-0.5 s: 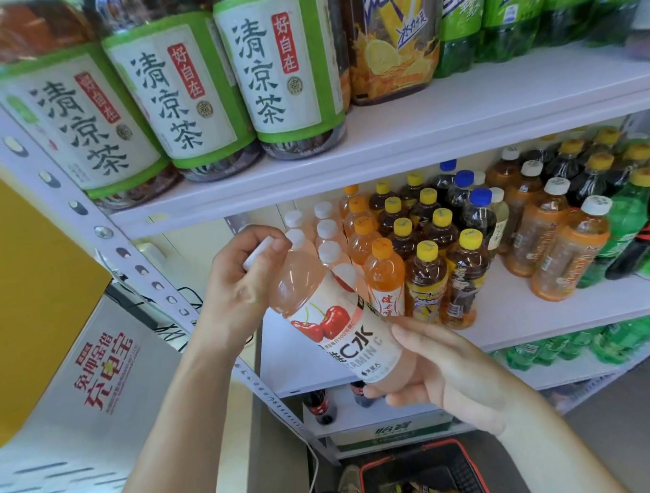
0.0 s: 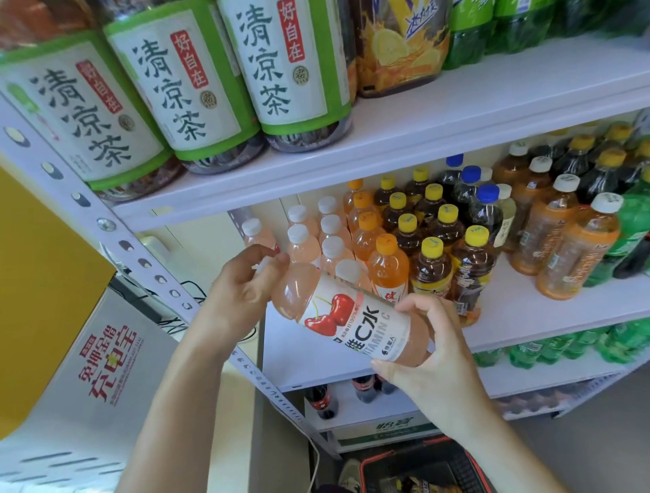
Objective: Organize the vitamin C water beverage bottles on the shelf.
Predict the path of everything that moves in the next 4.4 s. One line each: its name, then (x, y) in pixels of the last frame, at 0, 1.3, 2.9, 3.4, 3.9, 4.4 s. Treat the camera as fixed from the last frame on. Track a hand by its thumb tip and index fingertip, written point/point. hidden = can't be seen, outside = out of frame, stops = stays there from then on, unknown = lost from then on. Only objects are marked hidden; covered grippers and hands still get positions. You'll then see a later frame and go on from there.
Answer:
pink vitamin C water bottle with cherry label: (345, 313) (304, 262) stops
pink vitamin C water bottle with cherry label: (262, 242) (264, 248) (399, 335) (391, 327) (395, 312) (367, 318)
left hand: (281, 252)/(287, 272) (272, 230)/(273, 228) (315, 254)/(325, 297) (306, 251)/(326, 261) (307, 250)/(330, 261) (294, 226)/(312, 249)
right hand: (374, 369)/(393, 314) (350, 309)/(342, 265) (460, 352)/(436, 308) (435, 341)/(417, 317) (440, 373)/(437, 284) (410, 372)/(397, 310)

